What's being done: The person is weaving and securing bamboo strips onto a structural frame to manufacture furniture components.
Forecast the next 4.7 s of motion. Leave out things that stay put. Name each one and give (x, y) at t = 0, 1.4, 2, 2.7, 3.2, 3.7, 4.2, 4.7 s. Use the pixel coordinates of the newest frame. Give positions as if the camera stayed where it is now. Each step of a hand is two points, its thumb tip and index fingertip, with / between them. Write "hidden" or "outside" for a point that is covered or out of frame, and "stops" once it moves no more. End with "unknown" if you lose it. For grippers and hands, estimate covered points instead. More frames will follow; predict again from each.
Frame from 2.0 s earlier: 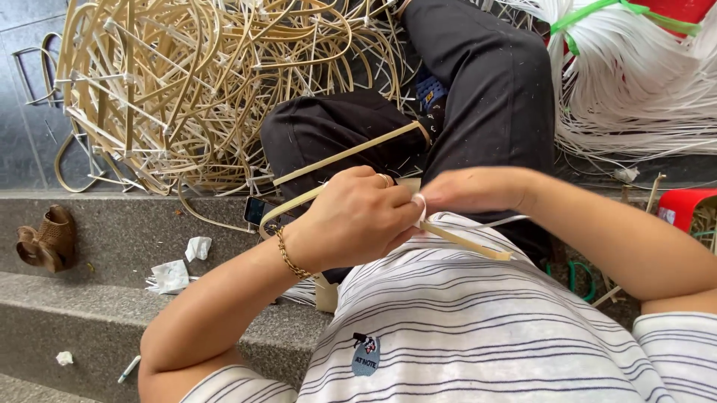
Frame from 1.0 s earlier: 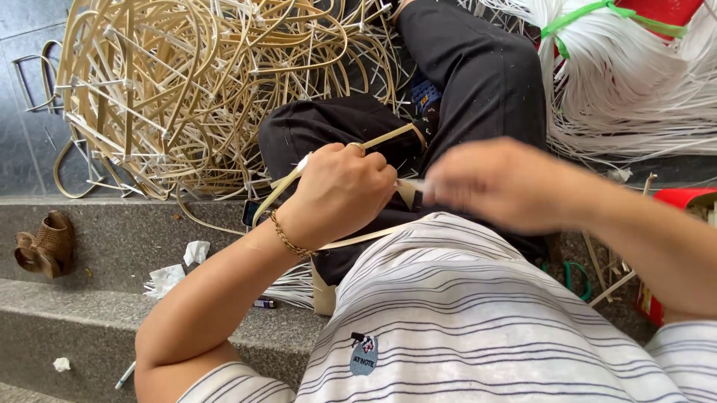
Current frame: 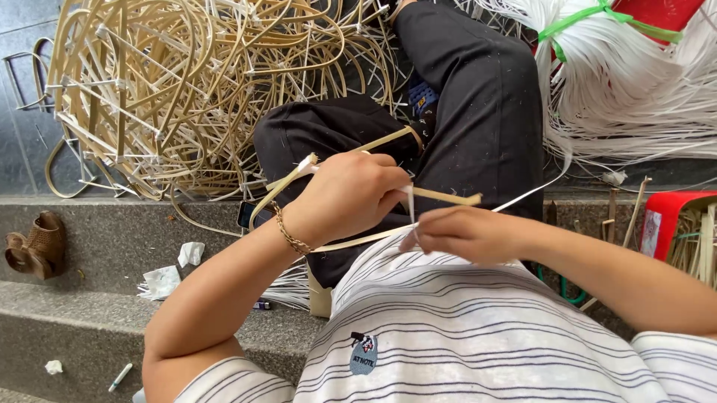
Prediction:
bent bamboo frame with white-wrapped crossbar: (282, 186) (291, 174) (285, 168) (286, 176) (278, 172) (279, 167) stops
white plastic binding strip: (412, 213) (420, 186) (414, 195) (416, 199) (423, 185) (413, 210) (415, 209) (424, 180)
left hand: (398, 191)/(388, 191) (411, 204)/(403, 201) (405, 190)/(393, 190) (411, 227)/(398, 219) (405, 204)/(395, 201) (408, 200)/(395, 198) (405, 198)/(406, 195) (415, 216)/(407, 205)
right hand: (423, 233)/(412, 234) (426, 193)/(421, 197) (435, 203)/(430, 204) (426, 195)/(432, 210) (435, 194)/(428, 198) (429, 230)/(419, 229) (431, 230)/(417, 234) (436, 171)/(435, 168)

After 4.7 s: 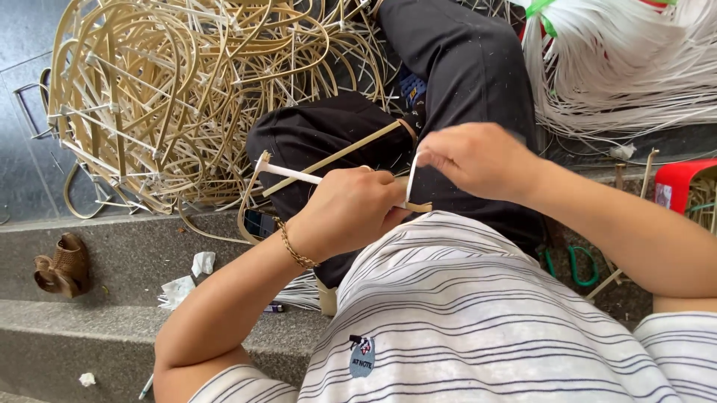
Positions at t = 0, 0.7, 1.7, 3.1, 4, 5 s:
bent bamboo frame with white-wrapped crossbar: (267, 175) (265, 173) (257, 256) (289, 270) (326, 230) (334, 220)
white plastic binding strip: (412, 177) (408, 212) (233, 85) (289, 187) (370, 225) (417, 108)
left hand: (405, 214)/(396, 204) (402, 202)/(398, 199) (260, 101)/(264, 93) (307, 230)/(322, 229) (380, 177)/(382, 166) (398, 176)/(402, 166)
right hand: (423, 167)/(423, 164) (418, 227)/(411, 231) (409, 194)/(401, 180) (343, 221)/(337, 218) (384, 206)/(380, 196) (414, 133)/(412, 143)

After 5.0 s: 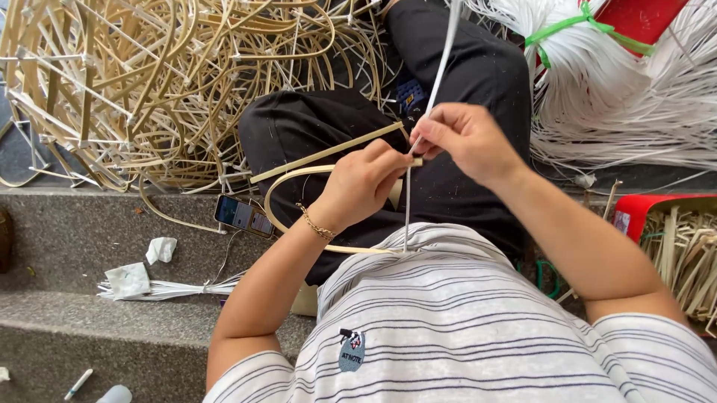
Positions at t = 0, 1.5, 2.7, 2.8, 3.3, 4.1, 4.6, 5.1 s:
bent bamboo frame with white-wrapped crossbar: (330, 207) (331, 210) (328, 215) (328, 216) (326, 216) (332, 216) (369, 181) (385, 1)
white plastic binding strip: (431, 106) (419, 134) (420, 165) (421, 162) (402, 171) (406, 200) (383, 151) (367, 82)
left hand: (402, 171)/(410, 161) (421, 182)/(413, 177) (415, 180)/(402, 168) (416, 180)/(403, 172) (402, 174)/(412, 157) (402, 164)/(412, 156) (355, 151)/(362, 133) (316, 104)/(311, 87)
right hand: (424, 130)/(420, 140) (431, 152)/(409, 160) (418, 165)/(412, 165) (410, 156)/(410, 161) (407, 171)/(402, 165) (420, 231)/(424, 238) (522, 262)/(532, 247) (529, 258)/(547, 236)

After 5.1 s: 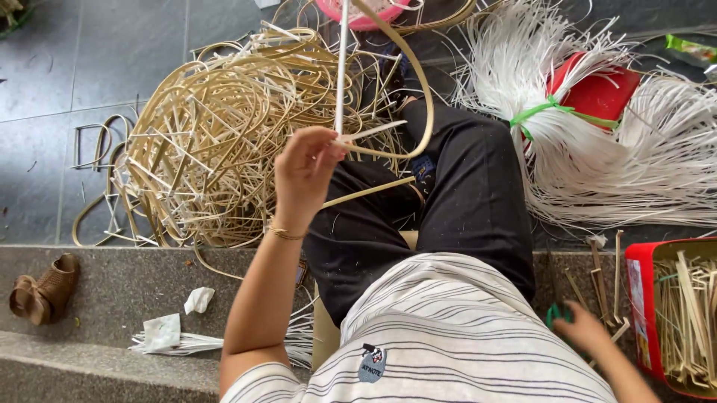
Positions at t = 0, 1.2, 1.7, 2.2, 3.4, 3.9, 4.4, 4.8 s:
long bamboo strip: (364, 193) (335, 205) (301, 249) (289, 310) (266, 250) (275, 240) (312, 240) (299, 265)
short bamboo stick with bent ends: hidden hidden hidden (609, 252) (398, 188) (408, 152) (428, 170) (400, 192)
left hand: (338, 146)/(335, 135) (367, 207)/(350, 178) (322, 160)/(317, 160) (228, 208)/(225, 197) (377, 200)/(373, 196) (395, 224)/(383, 205) (319, 179)/(312, 160) (241, 181)/(246, 172)
right hand: (549, 320)/(564, 298) (562, 312)/(585, 295) (559, 345)/(573, 341) (602, 275)/(614, 278) (404, 202)/(397, 199) (419, 121)/(410, 139) (449, 135)/(440, 151) (400, 189)/(400, 199)

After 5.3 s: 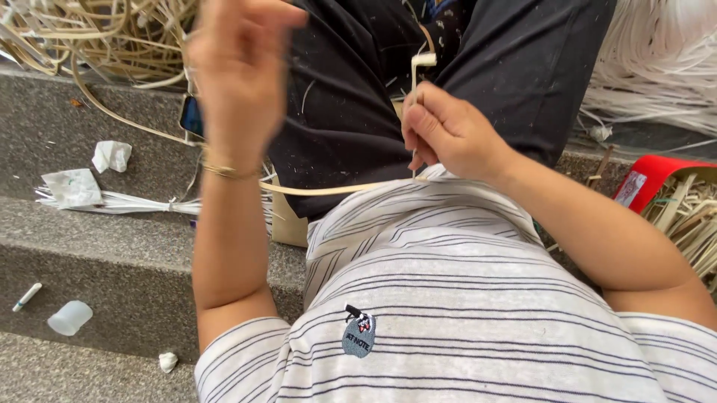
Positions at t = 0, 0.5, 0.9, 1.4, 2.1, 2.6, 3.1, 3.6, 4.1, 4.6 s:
long bamboo strip: (286, 190) (240, 143) (257, 124) (302, 109) (271, 143) (245, 162) (245, 168) (242, 174) stops
short bamboo stick with bent ends: (414, 112) (414, 120) (415, 122) (433, 139) (439, 148) (413, 156) (410, 156) stops
white plastic binding strip: hidden hidden hidden hidden outside (534, 14) (491, 17) (483, 128) (517, 146) (427, 116)
left hand: (279, 10)/(287, 16) (412, 77)/(419, 67) (417, 83)/(421, 71) (418, 84)/(421, 74) (421, 94)/(427, 87) (412, 101)/(412, 94) (408, 95)/(408, 82) (417, 104)/(421, 85) (425, 107)/(428, 90) (419, 108)/(421, 99)
right hand: (409, 112)/(412, 128) (406, 121)/(410, 140) (408, 125)/(404, 143) (662, 29)/(675, 22) outside outside unknown

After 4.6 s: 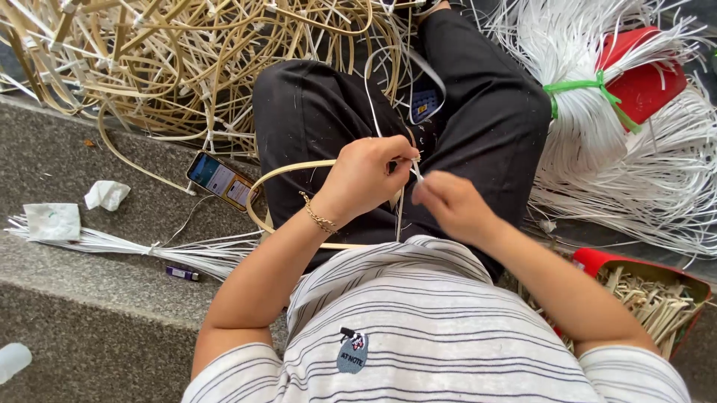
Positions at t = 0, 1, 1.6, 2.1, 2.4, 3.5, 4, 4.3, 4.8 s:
long bamboo strip: (250, 199) (251, 200) (248, 199) (250, 210) (252, 210) (280, 242) (250, 207) (246, 211) (248, 213)
short bamboo stick with bent ends: (401, 204) (406, 211) (406, 198) (410, 205) (419, 210) (398, 210) (395, 197) (404, 203) (409, 211)
white plastic binding strip: (417, 171) (412, 109) (432, 149) (416, 155) (426, 168) (405, 160) (479, 155) (465, 133) (418, 175)
left hand: (412, 163)/(414, 157) (416, 180)/(414, 169) (412, 163)/(414, 155) (412, 177)/(419, 169) (418, 192)/(419, 185) (396, 166)/(400, 160) (395, 158)/(387, 155) (412, 164)/(394, 160) (416, 185)/(397, 179)
right hand: (421, 186)/(420, 195) (399, 157)/(413, 167) (415, 190)/(422, 187) (426, 206)/(427, 209) (421, 156)/(436, 156) (398, 183)/(398, 181) (639, 183)/(626, 182) (431, 152)/(432, 179) (413, 164)/(442, 191)

